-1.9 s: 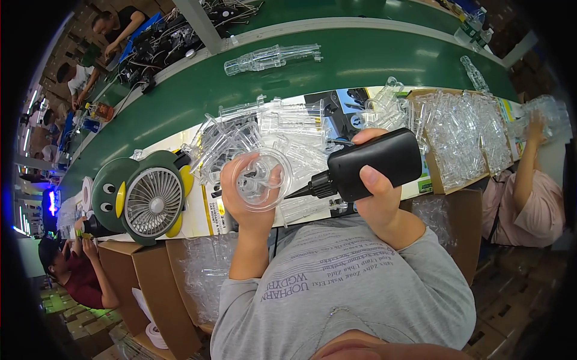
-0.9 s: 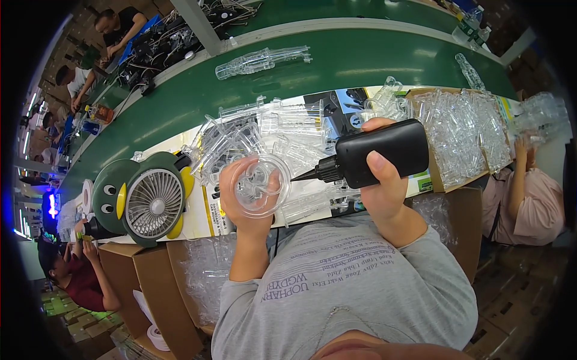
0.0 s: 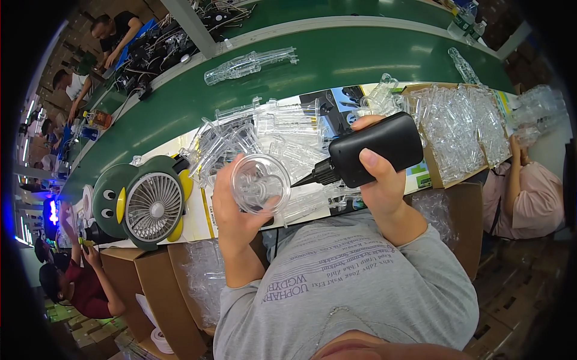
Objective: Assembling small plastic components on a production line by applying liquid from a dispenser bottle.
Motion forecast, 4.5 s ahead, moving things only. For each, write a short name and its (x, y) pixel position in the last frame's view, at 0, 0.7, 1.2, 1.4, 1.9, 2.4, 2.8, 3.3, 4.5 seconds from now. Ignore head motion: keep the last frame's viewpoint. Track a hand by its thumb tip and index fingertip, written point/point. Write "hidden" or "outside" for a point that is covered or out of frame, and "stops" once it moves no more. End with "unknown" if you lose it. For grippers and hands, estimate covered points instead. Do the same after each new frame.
black dispenser bottle: (375, 149) (376, 151) (375, 150) (373, 148) (374, 149) (384, 102) (331, 98) (342, 99) (342, 99)
clear plastic cup-shaped housing: (261, 184) (265, 197) (260, 196) (259, 194) (264, 202) (230, 201) (226, 199) (216, 191) (252, 152)
long clear plastic barrel: (463, 66) (463, 66) (463, 66) (463, 66) (463, 66) (463, 66) (463, 66) (463, 66) (443, 64)
left hand: (279, 194)/(243, 162) (278, 194)/(251, 170) (272, 205)/(242, 181) (265, 207)/(236, 182) (261, 211)/(247, 177) (224, 206)/(212, 177) (222, 207)/(212, 176) (229, 203)/(209, 167) (244, 155)/(230, 134)
right hand: (364, 156)/(363, 122) (365, 157)/(367, 122) (364, 157)/(362, 122) (363, 156)/(361, 121) (363, 155)/(361, 122) (357, 107)/(365, 74) (335, 91)/(325, 88) (301, 148)/(278, 106) (444, 56)/(444, 59)

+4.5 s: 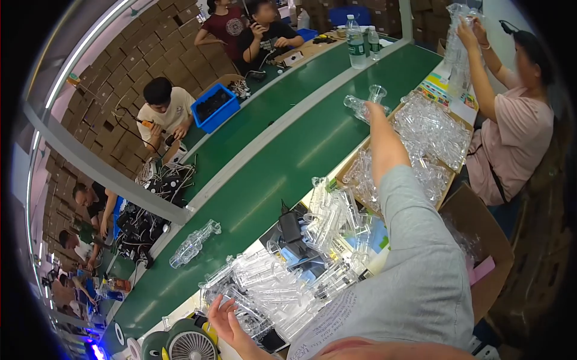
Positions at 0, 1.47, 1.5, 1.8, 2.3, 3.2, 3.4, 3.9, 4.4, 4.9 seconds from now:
clear plastic cup-shaped housing: (234, 308) (221, 337) (221, 337) (226, 343) (225, 343) outside outside outside outside outside
long clear plastic barrel: (364, 107) (294, 310) (293, 311) (291, 315) (289, 318) (294, 334) (293, 337) (291, 334) (269, 330) (225, 314)
left hand: (229, 312)/(215, 301) (186, 355)/(182, 330) (186, 359)/(180, 332) outside/(181, 338) outside/(180, 338) outside outside outside outside outside
right hand: (360, 99)/(363, 100) (304, 322)/(274, 303) (303, 324)/(273, 307) (298, 330)/(268, 315) (300, 331)/(269, 318) (300, 340)/(276, 330) (299, 341)/(277, 332) (300, 338)/(279, 330) (294, 333)/(260, 318) outside

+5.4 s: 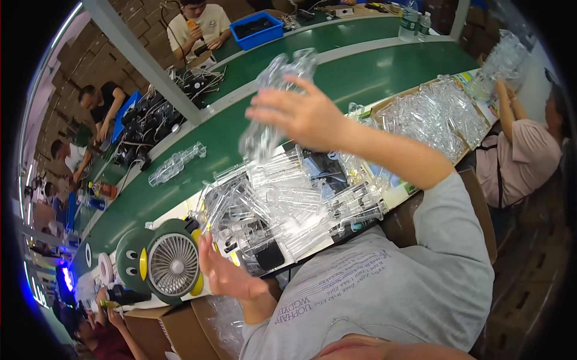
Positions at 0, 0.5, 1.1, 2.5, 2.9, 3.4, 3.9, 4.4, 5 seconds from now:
clear plastic cup-shaped housing: (264, 130) (322, 87) (322, 90) (288, 105) stops
long clear plastic barrel: (290, 76) (358, 68) (359, 80) (329, 91) stops
black smartphone: (267, 257) (267, 257) (267, 257) (236, 280) (217, 275) (215, 268) (219, 274) stops
left hand: (275, 291)/(211, 274) (231, 295)/(222, 281) (246, 271)/(237, 270) (254, 290)/(226, 294) (234, 284)/(209, 282) (225, 270)/(205, 269) (222, 272)/(206, 274) (239, 286)/(212, 281) (211, 290)/(214, 289)
right hand: (282, 117)/(254, 114) (327, 89)/(315, 81) (335, 94)/(316, 82) (253, 250)/(244, 251) (255, 252)/(243, 253) (264, 264)/(248, 259) (304, 255)/(286, 248) (323, 231)/(312, 224) (340, 206)/(337, 205)

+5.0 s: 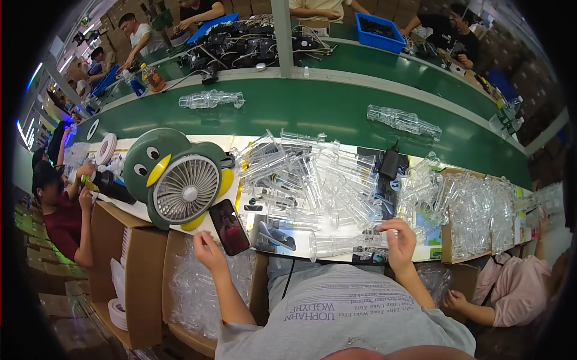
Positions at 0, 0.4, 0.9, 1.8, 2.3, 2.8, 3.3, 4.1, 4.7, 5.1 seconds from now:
black dispenser bottle: (389, 163) (389, 163) (389, 163) (388, 163) (452, 185) (422, 261) (435, 256) (452, 244) (460, 260) (456, 252)
small clear plastic tube: (332, 251) (332, 251) (332, 251) (332, 251) (332, 251) (325, 249) (225, 299) hidden hidden hidden
left hand: (207, 232)/(210, 233) (277, 240)/(279, 243) (268, 233)/(271, 240) (266, 231)/(269, 239) (307, 263)/(299, 234) (305, 257)/(311, 233) (216, 306)/(218, 294) (240, 243)/(225, 213) (335, 208)/(374, 169) (367, 260)/(379, 250)
right hand: (388, 232)/(384, 230) (399, 230)/(401, 242) (415, 221)/(421, 235) (393, 156)/(386, 154) (440, 183)/(456, 160) (400, 253)/(412, 245) (414, 251)/(438, 241) (443, 244)/(463, 230) (450, 257)/(469, 246) (446, 252)/(463, 237)

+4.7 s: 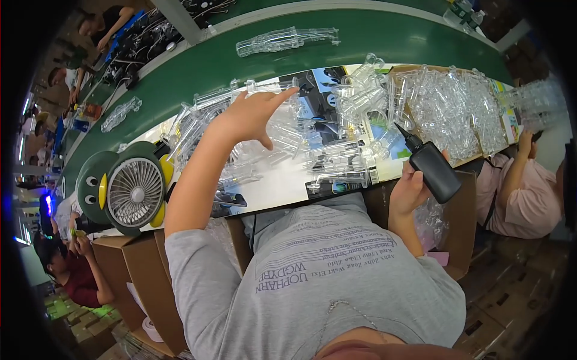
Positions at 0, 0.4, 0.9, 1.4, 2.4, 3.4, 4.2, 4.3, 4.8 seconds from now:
black dispenser bottle: (435, 171) (426, 162) (406, 159) (393, 158) (391, 156) (366, 162) (328, 175) (331, 175) (334, 174)
left hand: (266, 150)/(295, 93) (313, 196)/(319, 182) (183, 226)/(182, 222) (187, 217)/(180, 212) (188, 217)/(182, 209) (184, 220)/(181, 215) (177, 222)/(177, 215) (179, 221)/(179, 215) (187, 225)/(180, 221)
right hand: (420, 170)/(445, 151) (412, 164)/(434, 141) (395, 161)/(416, 135) (382, 161)/(405, 132) (375, 164)/(406, 137) (345, 174)/(372, 137) (312, 197)/(319, 154) (315, 197)/(322, 153) (320, 195)/(330, 150)

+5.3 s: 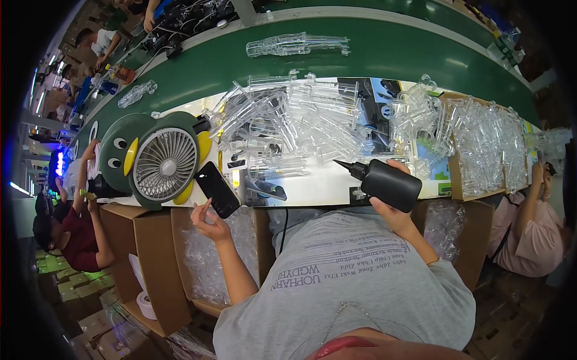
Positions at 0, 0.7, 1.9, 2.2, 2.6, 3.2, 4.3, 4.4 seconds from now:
black dispenser bottle: (390, 185) (388, 188) (384, 188) (402, 183) (437, 178) (450, 180) (446, 181) (445, 182)
left hand: (208, 210)/(201, 207) (211, 215)/(205, 212) (284, 195)/(281, 190) (273, 196)/(270, 192) (421, 336)/(431, 332) (479, 305)/(491, 297) (451, 226)/(466, 197) (444, 217)/(458, 187)
right hand: (369, 200)/(388, 161) (366, 204)/(386, 163) (362, 203)/(383, 164) (379, 198)/(403, 160) (422, 185)/(442, 156) (434, 185)/(449, 162) (434, 186)/(440, 176) (432, 187)/(443, 166)

